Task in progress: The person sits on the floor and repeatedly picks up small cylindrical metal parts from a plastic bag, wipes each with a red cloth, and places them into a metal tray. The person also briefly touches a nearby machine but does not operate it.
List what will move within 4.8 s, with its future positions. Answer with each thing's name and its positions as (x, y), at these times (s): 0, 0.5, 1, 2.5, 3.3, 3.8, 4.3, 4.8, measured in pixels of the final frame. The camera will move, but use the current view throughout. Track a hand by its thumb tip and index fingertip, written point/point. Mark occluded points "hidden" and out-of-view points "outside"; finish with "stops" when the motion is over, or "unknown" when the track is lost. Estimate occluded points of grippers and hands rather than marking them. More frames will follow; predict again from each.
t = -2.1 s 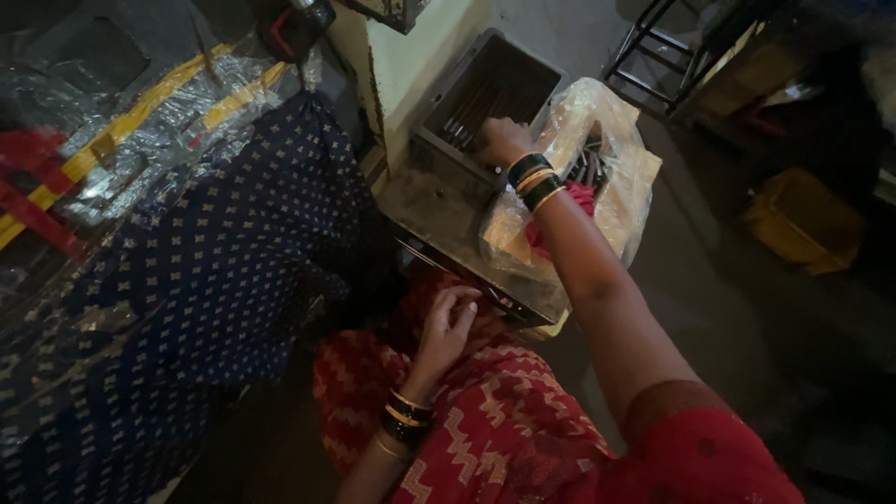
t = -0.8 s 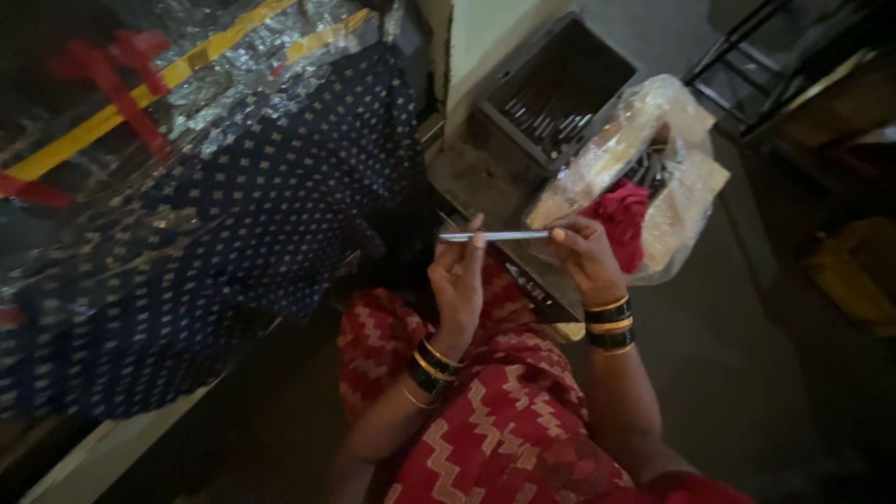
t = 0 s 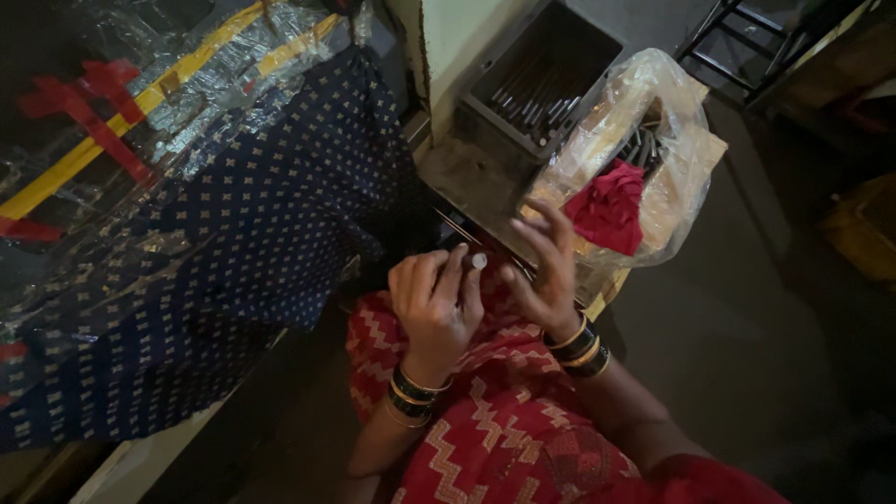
shiny cylindrical metal rod: (479, 262) (485, 263) (485, 261) (502, 261) (487, 267) (488, 270) (492, 262) (533, 197)
left hand: (477, 262)/(461, 246) (479, 266)/(465, 246) (480, 264)/(466, 243) (469, 253)/(496, 258) (487, 268)/(481, 259) (492, 275)/(485, 260) (472, 262)/(478, 256) (478, 252)/(484, 244)
right hand: (501, 269)/(511, 222) (485, 283)/(503, 240) (483, 291)/(502, 244) (495, 265)/(499, 245) (490, 274)/(490, 256) (493, 269)/(494, 259) (484, 270)/(495, 252) (508, 188)/(521, 179)

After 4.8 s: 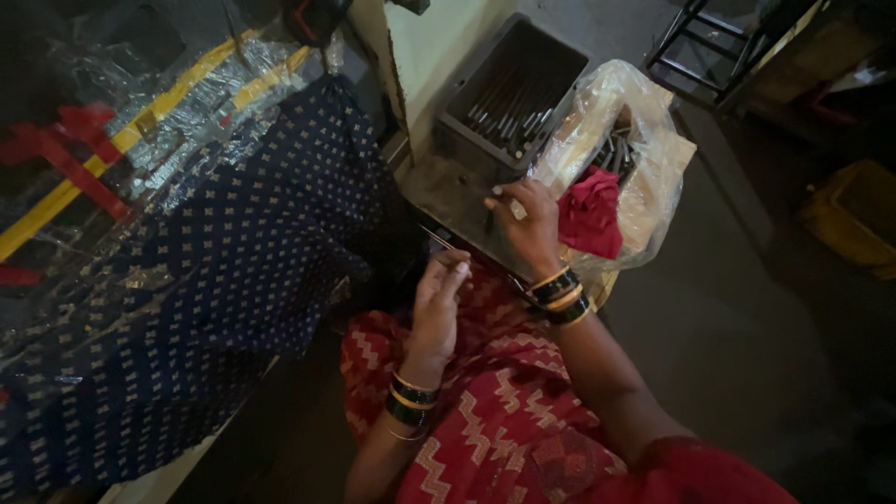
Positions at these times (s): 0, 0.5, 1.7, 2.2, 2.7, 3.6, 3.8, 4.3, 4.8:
shiny cylindrical metal rod: (514, 209) (502, 182) (511, 161) (512, 166) (509, 166) hidden hidden hidden hidden
red cloth: (592, 213) (592, 213) (592, 213) (592, 213) (592, 213) (592, 213) (586, 217) (640, 224) (709, 322)
left hand: (464, 266)/(469, 257) (468, 271)/(474, 264) (472, 273)/(478, 267) (474, 275)/(479, 269) (471, 275)/(477, 269) (470, 272)/(476, 268) (475, 270)/(480, 266) (527, 283)/(530, 276) (597, 318)/(601, 304)
right hand: (489, 201)/(501, 192) (489, 181)/(499, 174) (500, 167)/(510, 151) (499, 172)/(508, 159) (493, 168)/(501, 160) (520, 178)/(536, 149) (569, 188)/(597, 159) (695, 209)/(697, 201) (767, 289)/(770, 284)

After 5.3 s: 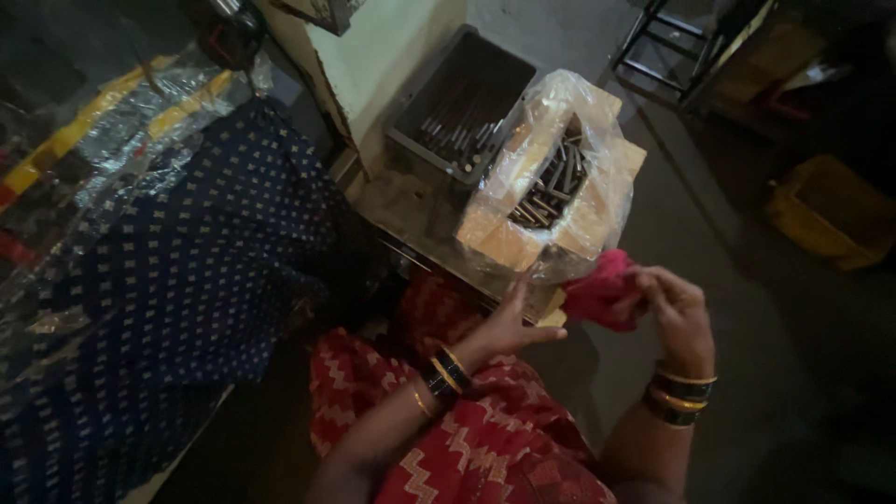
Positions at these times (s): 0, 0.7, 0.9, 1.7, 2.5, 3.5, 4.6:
red cloth: (605, 291) (553, 294) (559, 315) (676, 278) (470, 279) (451, 288) (456, 297)
left hand: (556, 333)/(533, 262) (576, 320)/(575, 305) (587, 334)/(588, 328) (530, 323)/(503, 263) (464, 277)/(450, 246) (456, 264)/(481, 244) (437, 258)/(447, 245)
right hand: (643, 275)/(626, 277) (574, 354)/(567, 274) (578, 327)/(568, 285) (698, 277)/(692, 244) (463, 322)/(453, 297) (450, 281)/(452, 268) (438, 318)/(432, 283)

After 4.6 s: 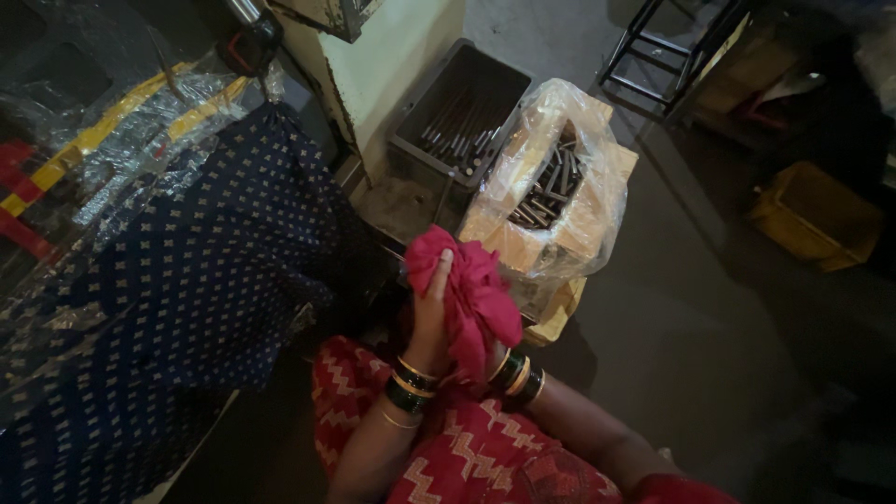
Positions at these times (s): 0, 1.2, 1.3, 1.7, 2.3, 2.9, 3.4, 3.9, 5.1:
red cloth: (465, 290) (459, 279) (472, 280) (516, 277) (455, 271) (464, 284) (499, 265) (483, 261) (545, 215)
left hand: (442, 258)/(451, 246) (489, 285)/(489, 265) (500, 296)/(511, 278) (540, 303)/(534, 300) (454, 261)/(456, 250) (462, 278)/(487, 270) (501, 291)/(476, 258) (459, 268)/(466, 262) (417, 253)/(425, 247)
right hand: (444, 317)/(437, 284) (495, 277)/(501, 244) (513, 261)/(513, 249) (560, 238)/(543, 255) (475, 268)/(474, 262) (471, 279)/(472, 264) (509, 254)/(521, 250) (473, 286)/(498, 234) (464, 222)/(479, 183)

